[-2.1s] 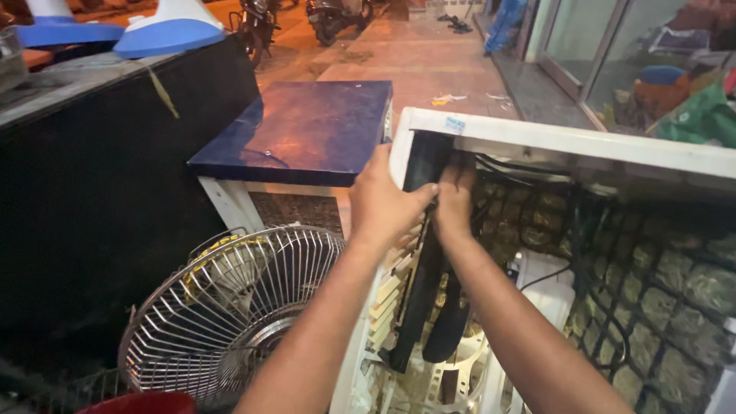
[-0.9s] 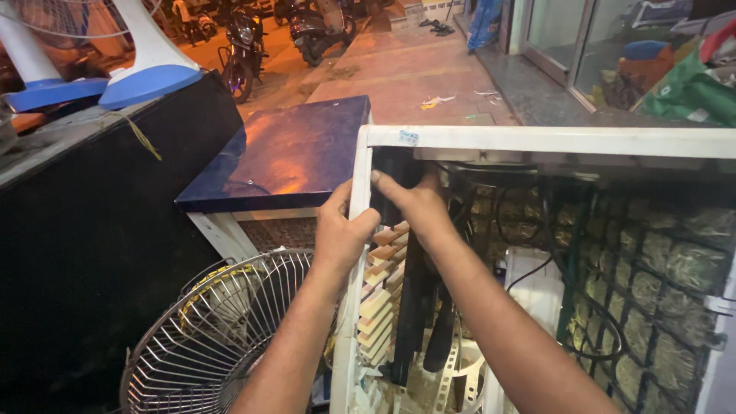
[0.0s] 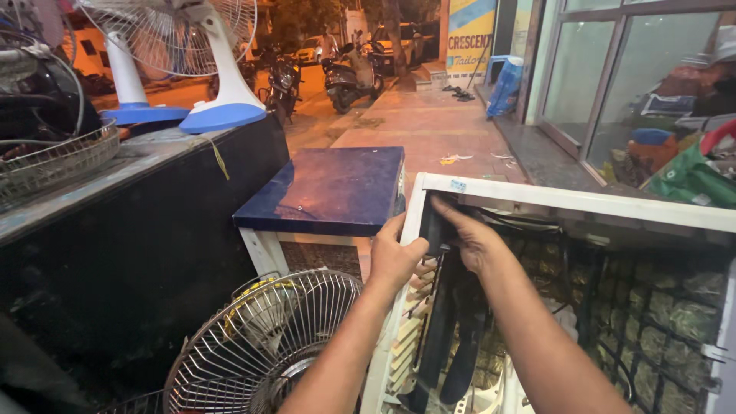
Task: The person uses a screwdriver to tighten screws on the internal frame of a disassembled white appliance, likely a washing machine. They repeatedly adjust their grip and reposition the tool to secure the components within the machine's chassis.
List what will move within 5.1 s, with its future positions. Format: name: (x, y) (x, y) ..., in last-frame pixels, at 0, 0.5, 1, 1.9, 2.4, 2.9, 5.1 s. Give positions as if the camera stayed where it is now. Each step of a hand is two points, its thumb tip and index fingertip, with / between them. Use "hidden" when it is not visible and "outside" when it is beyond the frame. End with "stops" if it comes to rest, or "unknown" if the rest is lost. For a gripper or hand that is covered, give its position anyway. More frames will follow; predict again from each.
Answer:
left hand: (421, 241)/(418, 218) (424, 239)/(416, 212) (445, 265)/(423, 218) (430, 247)/(422, 216) (439, 241)/(419, 216) (445, 236)/(409, 209) (407, 267)/(382, 237)
right hand: (438, 203)/(435, 200) (444, 197)/(456, 194) (458, 193)/(436, 197) (460, 199)/(452, 204) (446, 204)/(440, 202) (440, 212)/(443, 207) outside

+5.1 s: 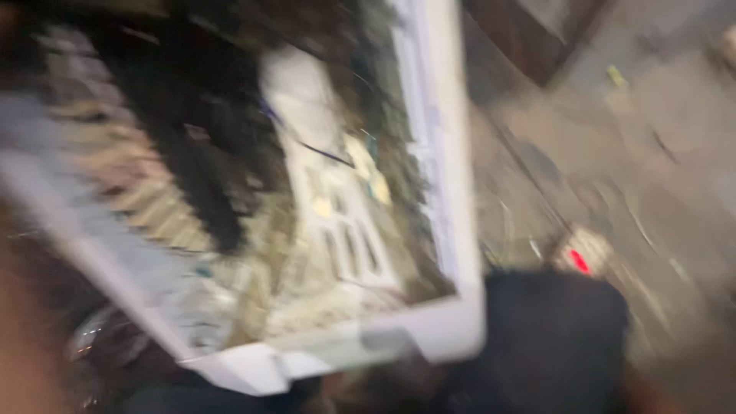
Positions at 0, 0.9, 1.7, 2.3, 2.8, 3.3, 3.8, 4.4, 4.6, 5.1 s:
left hand: (93, 40)/outside outside outside outside outside outside outside outside outside outside
right hand: (538, 169)/(545, 161) outside outside outside outside outside outside outside outside outside

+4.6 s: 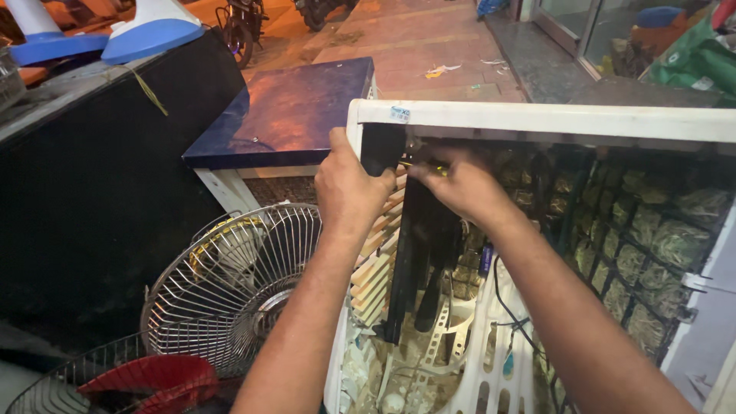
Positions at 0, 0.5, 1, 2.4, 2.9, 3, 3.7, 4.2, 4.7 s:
right hand: (412, 168)/(420, 154) (414, 178)/(412, 161) (408, 178)/(403, 159) (418, 169)/(410, 157) (419, 169)/(410, 158) (419, 168)/(410, 157) (417, 171)/(408, 156) (414, 180)/(417, 157) (408, 176)/(409, 165)

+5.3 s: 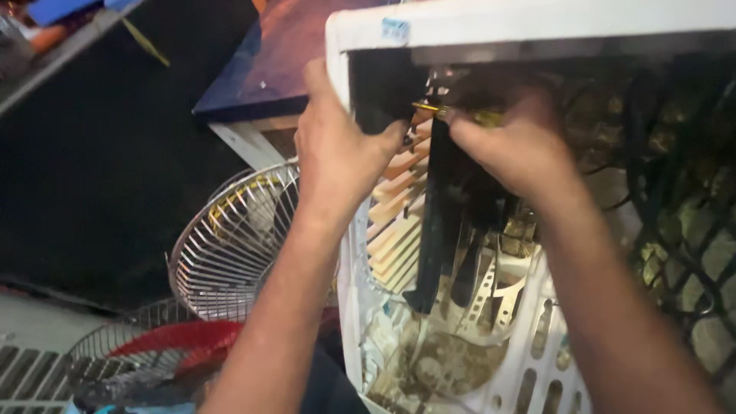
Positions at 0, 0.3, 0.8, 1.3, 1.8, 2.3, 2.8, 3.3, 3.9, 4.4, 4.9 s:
yellow-handled screwdriver: (451, 113) (457, 110) (467, 104) (465, 106) (466, 106) (465, 102) (468, 106) (468, 100) (466, 98) (466, 105) (469, 105)
left hand: (398, 121)/(330, 58) (396, 123)/(358, 32) (394, 148)/(381, 52) (395, 148)/(373, 57) (394, 147)/(377, 58) (395, 149)/(379, 64) (394, 149)/(376, 60) (388, 150)/(375, 65) (398, 148)/(371, 63) (389, 142)/(371, 64) (397, 147)/(372, 65)
right hand: (449, 116)/(458, 88) (451, 98)/(485, 74) (456, 102)/(486, 80) (453, 101)/(482, 89) (454, 109)/(484, 93) (466, 97)/(493, 65) (477, 104)/(507, 75) (480, 105)/(516, 77) (481, 101)/(520, 72) (479, 101)/(522, 75) (485, 104)/(514, 84)

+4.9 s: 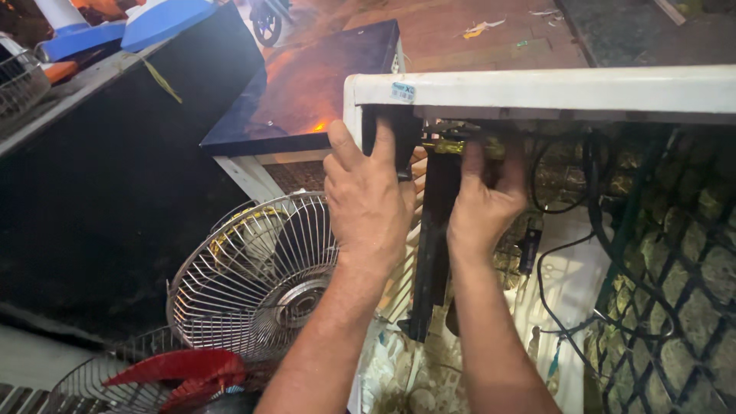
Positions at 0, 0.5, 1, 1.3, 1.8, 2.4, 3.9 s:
yellow-handled screwdriver: (462, 147) (442, 152) (443, 149) (439, 148) (443, 151) (444, 158) (443, 151)
left hand: (402, 185)/(379, 118) (464, 254)/(445, 202) (377, 153)/(373, 138) (367, 159)/(385, 147) (418, 227)/(356, 180) (451, 246)/(397, 205) (383, 230)/(326, 186)
right hand: (477, 147)/(499, 129) (437, 148)/(445, 134) (424, 160)/(436, 140) stops

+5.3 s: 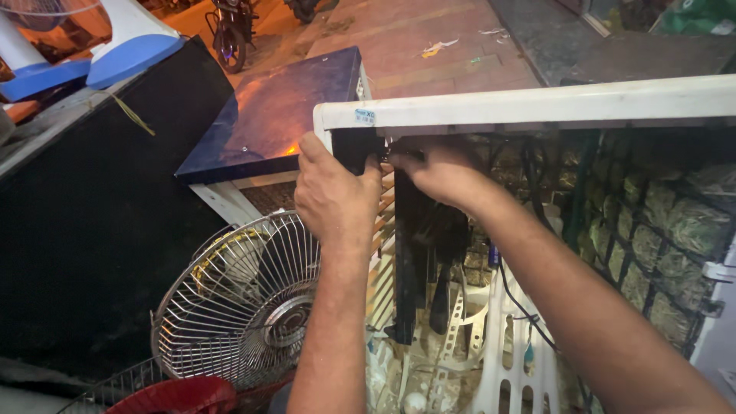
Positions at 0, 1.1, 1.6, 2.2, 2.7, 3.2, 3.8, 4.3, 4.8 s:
yellow-handled screwdriver: hidden hidden hidden hidden (403, 161) (400, 161) (398, 157) (423, 155) (420, 165)
left hand: (374, 158)/(317, 147) (341, 182)/(352, 135) (347, 190)/(352, 134) (378, 199)/(369, 144) (354, 180)/(363, 163) (343, 166)/(354, 148) (341, 166)/(357, 153) (342, 167)/(358, 158) (344, 167)/(362, 157)
right hand: (392, 162)/(399, 138) (396, 162)/(394, 149) (395, 166)/(397, 155) (396, 161)/(397, 145) (396, 167)/(391, 152) (398, 168)/(388, 151) (390, 159)/(391, 147) (401, 159)/(413, 154) (399, 165)/(405, 154)

